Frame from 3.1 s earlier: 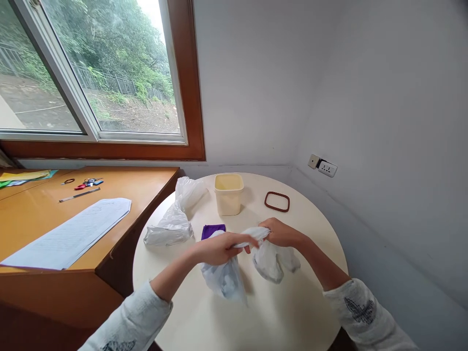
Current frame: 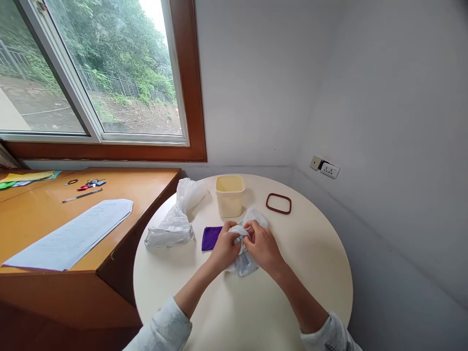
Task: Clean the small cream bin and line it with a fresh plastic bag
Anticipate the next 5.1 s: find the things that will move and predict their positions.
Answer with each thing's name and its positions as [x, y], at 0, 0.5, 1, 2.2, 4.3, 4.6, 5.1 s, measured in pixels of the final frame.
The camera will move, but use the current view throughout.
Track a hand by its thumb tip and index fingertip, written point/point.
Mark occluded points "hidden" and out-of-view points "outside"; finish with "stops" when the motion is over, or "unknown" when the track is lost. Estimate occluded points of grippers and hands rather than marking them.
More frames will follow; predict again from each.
filled white plastic trash bag: [245, 251] [248, 254] [247, 252] [245, 258] [308, 227] stops
left hand: [241, 241]/[247, 243] [251, 241]/[248, 240] [246, 238]/[238, 251] [244, 237]/[245, 219] [228, 239]/[231, 240] [226, 240]/[230, 241] [221, 241]/[226, 243]
right hand: [249, 237]/[244, 230] [253, 231]/[251, 228] [251, 234]/[246, 228] [233, 254]/[233, 235] [327, 229]/[330, 240] [314, 227]/[314, 230] [242, 233]/[245, 237]

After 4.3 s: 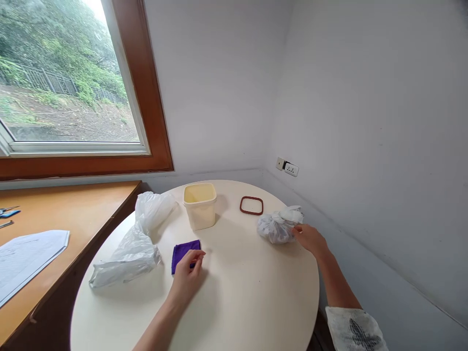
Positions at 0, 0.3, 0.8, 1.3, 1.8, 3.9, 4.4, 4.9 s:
empty white plastic bag: [136, 241] [136, 241] [136, 241] [136, 241] [136, 241] [189, 259] [229, 230] [271, 198]
left hand: [202, 255]/[206, 256] [200, 258]/[205, 257] [194, 260]/[200, 260] [189, 253]/[194, 254] [190, 258]/[195, 258] [196, 270]/[208, 267] [164, 239]/[168, 235] [193, 215]/[190, 200]
right hand: [294, 225]/[298, 235] [283, 226]/[283, 228] [218, 245]/[221, 249] stops

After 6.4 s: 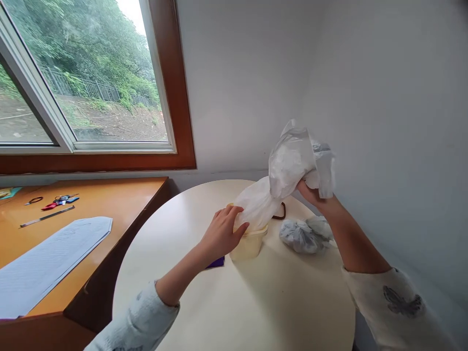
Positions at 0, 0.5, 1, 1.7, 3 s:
empty white plastic bag: hidden [311, 166] [225, 255] [169, 262] [167, 267]
purple cloth: [217, 262] [217, 262] [213, 254] [211, 248] [293, 194]
left hand: [246, 222]/[245, 214] [260, 218]/[241, 179] [187, 188]/[192, 185] [155, 221]/[168, 209] [243, 248]/[232, 213]

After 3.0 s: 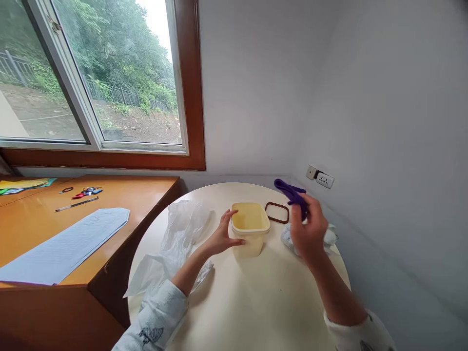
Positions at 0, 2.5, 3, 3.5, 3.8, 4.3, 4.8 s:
small cream bin: [250, 229] [257, 249] stops
purple cloth: [292, 194] hidden [237, 246] [240, 259] [249, 274] [246, 266] [246, 256]
left hand: [245, 242]/[237, 210] [251, 281]/[228, 228] unknown
right hand: [291, 205]/[288, 195] [240, 272]/[237, 270] [240, 250]/[234, 239] [246, 270]/[243, 270] [261, 273]/[253, 285] [249, 272]/[247, 272] [248, 266]/[250, 272]

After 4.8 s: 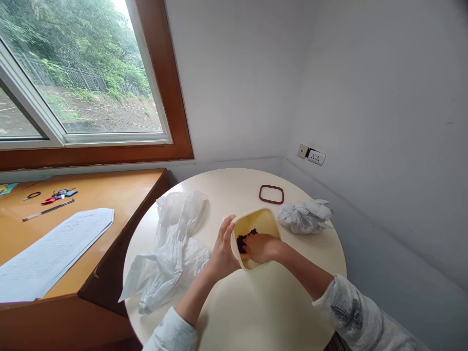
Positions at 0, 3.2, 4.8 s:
small cream bin: [256, 238] [248, 228] hidden
purple cloth: [244, 242] hidden [231, 244]
left hand: [252, 258]/[234, 222] [248, 248]/[225, 222] unknown

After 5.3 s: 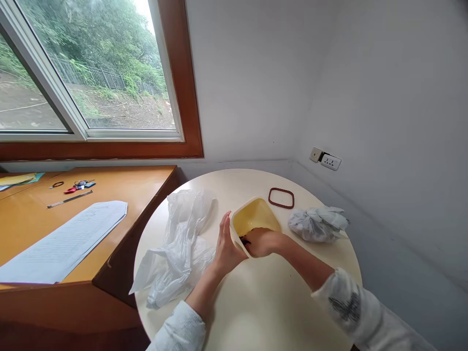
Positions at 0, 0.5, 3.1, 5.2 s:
small cream bin: [254, 226] [256, 227] [252, 225] [235, 214]
left hand: [255, 252]/[228, 215] [256, 252]/[227, 217] [248, 245]/[230, 215] [241, 236]/[214, 208]

